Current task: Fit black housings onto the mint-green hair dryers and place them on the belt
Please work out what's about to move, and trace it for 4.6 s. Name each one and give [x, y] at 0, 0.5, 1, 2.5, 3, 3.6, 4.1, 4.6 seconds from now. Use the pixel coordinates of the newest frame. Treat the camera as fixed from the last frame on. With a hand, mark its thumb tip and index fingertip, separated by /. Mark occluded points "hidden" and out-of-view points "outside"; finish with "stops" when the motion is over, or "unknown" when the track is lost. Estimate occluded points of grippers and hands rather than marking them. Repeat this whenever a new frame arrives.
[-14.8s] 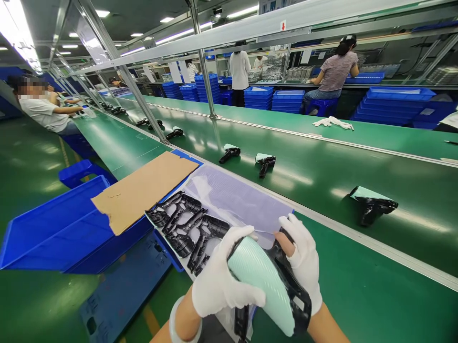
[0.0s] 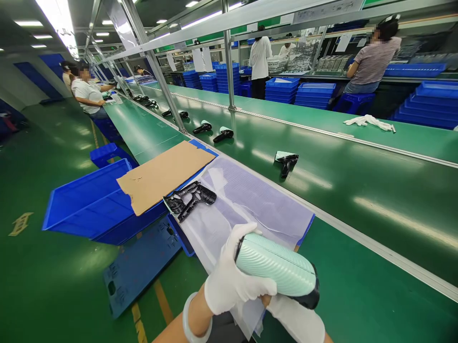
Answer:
mint-green and black housing half: [276, 262] [300, 266] [311, 278] [269, 249] [277, 193] [281, 161] stops
mint-green and black housing half: [273, 277] [283, 281] [294, 293] [256, 263] hidden hidden [276, 165] [276, 165]
mint-green and black housing half: [202, 196] [202, 196] [202, 196] [202, 196] [202, 196] [202, 196] [201, 195] [234, 240]
mint-green and black housing half: [177, 202] [177, 202] [177, 202] [177, 202] [177, 202] [170, 203] [153, 213] [207, 222]
left hand: [275, 290]/[255, 227] [257, 258]/[258, 226] [283, 303]/[263, 229] [261, 248]/[263, 227] [195, 208]/[197, 205] [164, 201]/[165, 201] [145, 210]/[149, 210] [200, 219]/[208, 208]

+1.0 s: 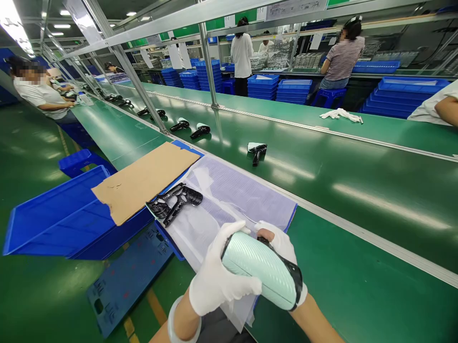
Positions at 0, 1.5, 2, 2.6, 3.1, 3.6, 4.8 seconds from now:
mint-green and black housing half: [266, 264] [227, 242] [244, 187] [253, 155] stops
mint-green and black housing half: [259, 280] [229, 257] hidden hidden [246, 160] stops
mint-green and black housing half: [187, 197] [187, 197] [187, 197] [187, 197] [187, 197] [222, 237] [233, 251]
mint-green and black housing half: [160, 207] [160, 207] [160, 207] [154, 208] [135, 220] [191, 223] [217, 258]
left hand: [262, 291]/[244, 223] [241, 241]/[245, 221] [179, 210]/[181, 207] [147, 206]/[148, 207] [125, 218]/[130, 218] [183, 221]/[192, 209] [234, 278]/[224, 224]

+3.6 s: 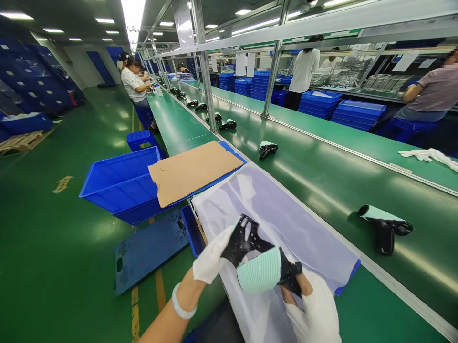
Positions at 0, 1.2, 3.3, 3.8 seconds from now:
mint-green and black housing half: [266, 271] [293, 306] [320, 328] outside
mint-green and black housing half: [240, 242] [271, 304] outside outside
left hand: [237, 239]/[243, 226] outside/[293, 268] outside/[295, 268] outside/[304, 272]
right hand: [285, 284]/[285, 262] [315, 318]/outside [304, 292]/[298, 297] [328, 283]/[312, 271]

